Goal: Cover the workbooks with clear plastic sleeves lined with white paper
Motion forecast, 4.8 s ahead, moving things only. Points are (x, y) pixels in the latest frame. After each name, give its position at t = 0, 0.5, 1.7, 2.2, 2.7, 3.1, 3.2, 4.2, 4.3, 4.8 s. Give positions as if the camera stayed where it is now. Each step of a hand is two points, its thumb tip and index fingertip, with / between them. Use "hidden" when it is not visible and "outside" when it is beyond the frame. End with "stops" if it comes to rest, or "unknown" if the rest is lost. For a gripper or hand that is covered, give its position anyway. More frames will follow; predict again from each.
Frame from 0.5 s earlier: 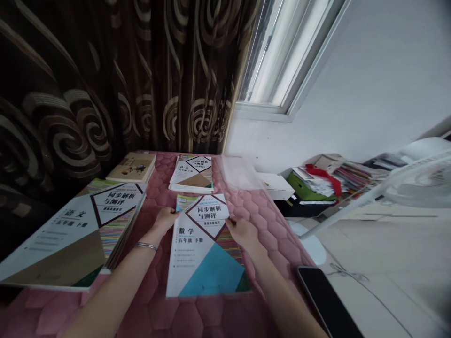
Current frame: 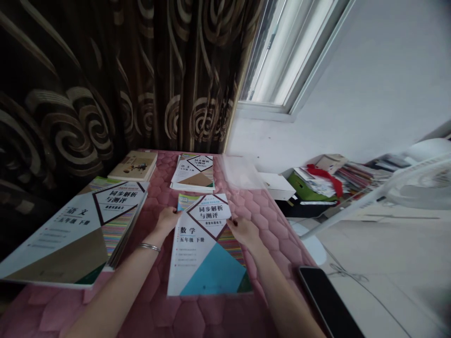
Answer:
left hand: (181, 212)/(179, 216) (180, 212)/(179, 215) (185, 219)/(187, 207) (212, 239)/(210, 220) (201, 251)/(207, 231) (208, 209)/(205, 198) (198, 207)/(197, 197) (184, 244)/(181, 227) (182, 240)/(180, 222) (182, 240)/(180, 222)
right hand: (228, 219)/(230, 229) (228, 214)/(226, 220) (222, 222)/(220, 214) (226, 227)/(222, 216) (225, 227)/(222, 216) (226, 228)/(221, 217) (226, 228)/(222, 217) (225, 229)/(222, 217) (225, 228)/(222, 218) (220, 226)/(225, 235)

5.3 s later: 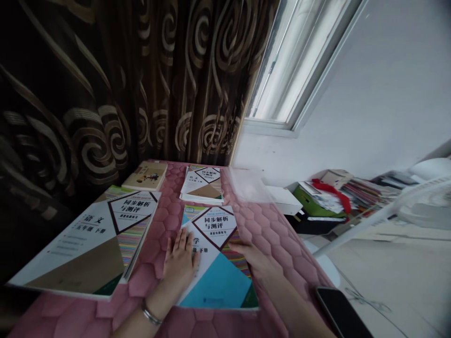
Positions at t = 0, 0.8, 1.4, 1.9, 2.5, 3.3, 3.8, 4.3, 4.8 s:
blue and white math workbook: (212, 256) (219, 252) (221, 268) (219, 268) (222, 272) (220, 270) (220, 268) (217, 267) (221, 268)
clear plastic book sleeve: hidden (223, 253) (226, 269) (222, 265) (218, 208) (209, 210) (215, 212) stops
left hand: (195, 251)/(192, 234) (166, 232)/(169, 229) (171, 237)/(180, 231) (173, 229)/(184, 228) (172, 225)/(176, 220) (180, 228)/(182, 227) (181, 228)/(183, 226) (181, 228)/(184, 226) (185, 225)/(184, 232)

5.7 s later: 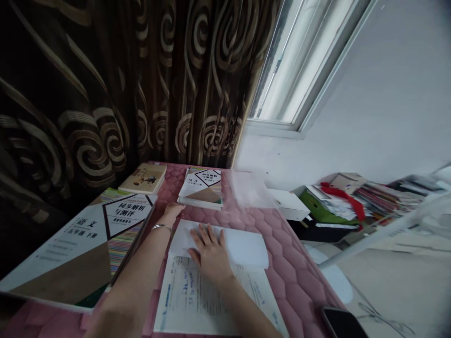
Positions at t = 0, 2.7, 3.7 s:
clear plastic book sleeve: (218, 212) (214, 205) (214, 204)
left hand: (188, 198)/(185, 197) (180, 225)/(178, 225) (181, 226)/(179, 224)

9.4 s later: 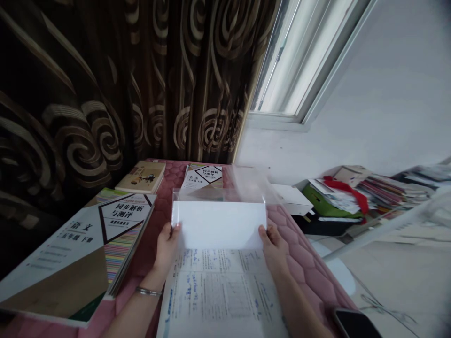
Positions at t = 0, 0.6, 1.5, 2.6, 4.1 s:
clear plastic book sleeve: (219, 201) (218, 201) (219, 202) (219, 206) (216, 219)
left hand: (181, 225)/(179, 231) (182, 226)/(179, 230) (182, 227)/(179, 230) (182, 226)/(179, 228) (179, 226)/(174, 221)

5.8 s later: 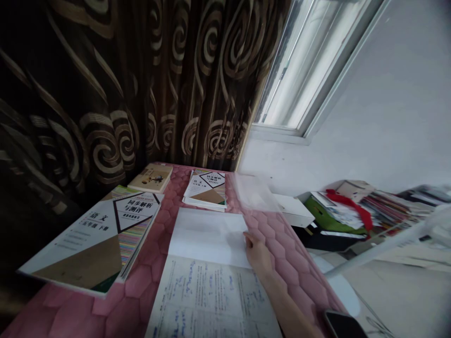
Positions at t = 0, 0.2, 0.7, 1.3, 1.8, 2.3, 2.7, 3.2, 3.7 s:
left hand: (216, 295)/(226, 277) (215, 275)/(221, 254) (205, 250)/(206, 233) (212, 236)/(209, 222) (207, 223)/(205, 212) (206, 223)/(203, 210) (199, 218)/(192, 207) (189, 223)/(185, 214) (193, 242)/(191, 230)
right hand: (249, 240)/(243, 234) (250, 239)/(243, 234) (247, 237)/(244, 231) (229, 248)/(229, 234) (218, 234)/(225, 229) (212, 219)/(218, 211) (231, 221)/(238, 214) (231, 221)/(238, 215) (203, 221)/(209, 222)

